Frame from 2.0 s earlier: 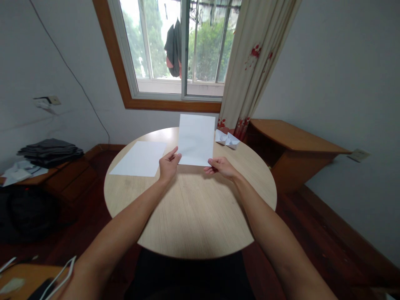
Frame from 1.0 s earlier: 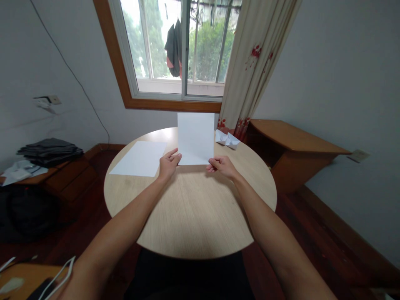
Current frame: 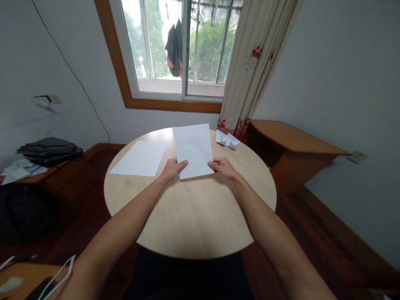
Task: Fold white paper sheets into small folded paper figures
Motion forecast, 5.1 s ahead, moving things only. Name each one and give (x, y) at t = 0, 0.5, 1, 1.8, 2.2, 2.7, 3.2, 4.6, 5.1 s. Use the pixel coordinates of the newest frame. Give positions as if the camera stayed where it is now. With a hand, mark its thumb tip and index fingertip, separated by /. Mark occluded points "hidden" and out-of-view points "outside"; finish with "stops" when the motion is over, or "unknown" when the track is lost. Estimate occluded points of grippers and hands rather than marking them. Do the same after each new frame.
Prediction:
white paper sheet: (194, 151) (192, 155) (188, 152) (189, 153) (191, 154) (197, 160) (200, 167) (198, 173) (200, 165)
left hand: (188, 161)/(188, 162) (189, 160)/(187, 161) (186, 157)/(184, 159) (188, 158)/(186, 160) (190, 161)/(187, 161) (193, 165)/(192, 165) (195, 170)/(195, 167) (194, 170)/(194, 170) (189, 170)/(187, 170)

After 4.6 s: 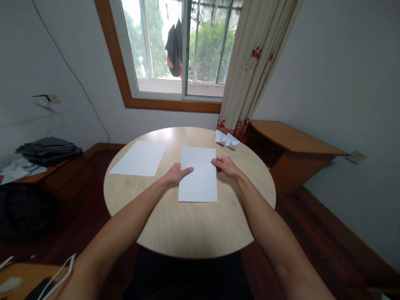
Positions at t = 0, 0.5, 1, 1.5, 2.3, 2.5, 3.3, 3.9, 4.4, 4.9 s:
white paper sheet: (198, 173) (200, 165) (201, 156) (199, 152) (199, 151) (196, 153) (190, 159) (187, 162) (198, 166) (197, 166)
left hand: (194, 170)/(194, 170) (189, 170)/(187, 170) (188, 161)/(187, 162) (181, 158)/(182, 163) (181, 154)/(180, 161) (182, 155)/(181, 162) (189, 161)/(188, 160) (185, 159)/(186, 161) (193, 162)/(192, 159) (190, 159)/(186, 149)
right hand: (211, 162)/(211, 167) (211, 160)/(214, 165) (214, 155)/(215, 158) (212, 154)/(213, 157) (212, 155)/(213, 159) (211, 157)/(209, 156) (205, 167)/(196, 155) (196, 175)/(192, 159) (203, 162)/(202, 158) (201, 163)/(201, 157)

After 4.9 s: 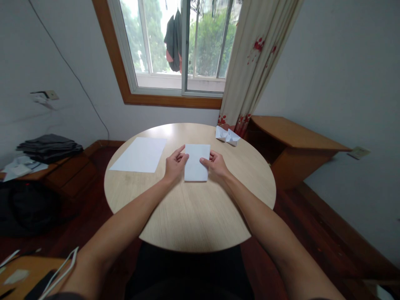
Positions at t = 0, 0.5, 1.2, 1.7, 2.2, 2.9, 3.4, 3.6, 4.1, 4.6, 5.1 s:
white paper sheet: (197, 163) (196, 163) (197, 165) (196, 165) (196, 167) (197, 166) (200, 161) (200, 161) (197, 157) (195, 155) (194, 153)
left hand: (190, 155)/(185, 146) (190, 155)/(185, 146) (189, 154)/(185, 145) (189, 155)/(186, 148) (190, 156)/(187, 148) (191, 156)/(188, 148) (193, 160)/(191, 152) (192, 159)/(190, 152) (188, 155)/(186, 149) (186, 154)/(183, 148) (184, 152)/(182, 147)
right hand: (201, 160)/(201, 153) (202, 157)/(201, 153) (203, 155)/(201, 153) (203, 156)/(201, 153) (208, 151)/(208, 157) (209, 150)/(208, 156) (214, 147)/(212, 153) (213, 147)/(211, 153) (207, 151)/(204, 160) (204, 155)/(202, 163) (202, 158)/(201, 166)

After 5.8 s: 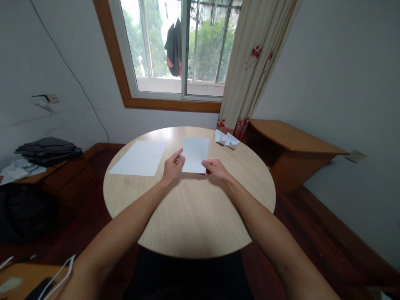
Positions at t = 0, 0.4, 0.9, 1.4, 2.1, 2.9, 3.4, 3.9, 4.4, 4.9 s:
white paper sheet: (195, 155) (199, 152) (197, 150) (198, 149) (197, 150) (192, 155) (195, 168) (196, 169) (197, 171) (198, 173)
left hand: (185, 158)/(183, 150) (188, 160)/(186, 152) (187, 158)/(184, 150) (187, 158)/(183, 149) (187, 158)/(183, 149) (188, 159)/(186, 156) (191, 163)/(190, 168) (192, 165)/(190, 170) (193, 167)/(191, 172) (194, 169)/(193, 173)
right hand: (202, 162)/(202, 171) (204, 159)/(203, 168) (202, 159)/(200, 168) (201, 160)/(201, 167) (200, 162)/(201, 168) (202, 169)/(203, 174) (203, 164)/(204, 172) (205, 161)/(205, 166) (206, 160)/(207, 163) (207, 158)/(208, 162)

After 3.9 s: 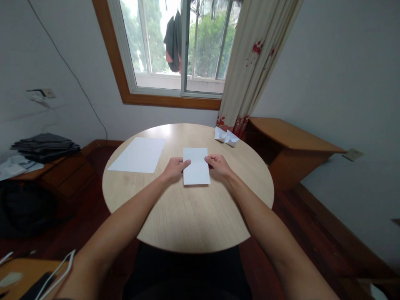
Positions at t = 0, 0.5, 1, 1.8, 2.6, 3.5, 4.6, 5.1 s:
white paper sheet: (196, 166) (197, 167) (198, 170) (207, 183) (203, 189) (206, 192) (206, 191) (197, 182)
left hand: (192, 161)/(190, 167) (193, 163)/(191, 168) (194, 165)/(192, 169) (196, 170)/(193, 173) (196, 170)/(194, 172) (194, 174)/(194, 175) (194, 172)/(194, 174) (188, 164)/(188, 165)
right hand: (205, 158)/(204, 163) (205, 156)/(207, 160) (207, 155)/(208, 159) (201, 163)/(200, 166) (198, 174)/(198, 176) (198, 175)/(198, 175) (198, 173)/(198, 174) (199, 171)/(201, 171)

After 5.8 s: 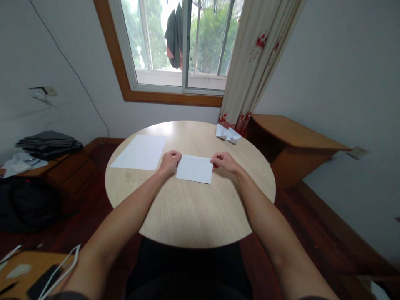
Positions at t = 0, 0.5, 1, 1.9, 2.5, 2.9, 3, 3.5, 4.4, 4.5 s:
white paper sheet: (194, 168) (198, 155) (197, 151) (198, 158) (197, 160) (195, 159) (195, 159) (195, 161) (200, 165) (200, 165)
left hand: (181, 156)/(180, 157) (189, 156)/(184, 160) (188, 153)/(183, 159) (199, 171)/(194, 150) (201, 171)/(194, 151) (201, 167)/(190, 150) (201, 167)/(190, 150) (199, 162)/(192, 151) (189, 161)/(191, 160) (187, 162)/(189, 160)
right hand: (209, 161)/(212, 163) (213, 151)/(215, 154) (209, 155)/(211, 159) (208, 160)/(210, 162) (207, 158)/(205, 161) (202, 157)/(197, 158) (201, 156)/(197, 158) (203, 154)/(200, 158) (217, 153)/(217, 155) (219, 155)/(222, 157)

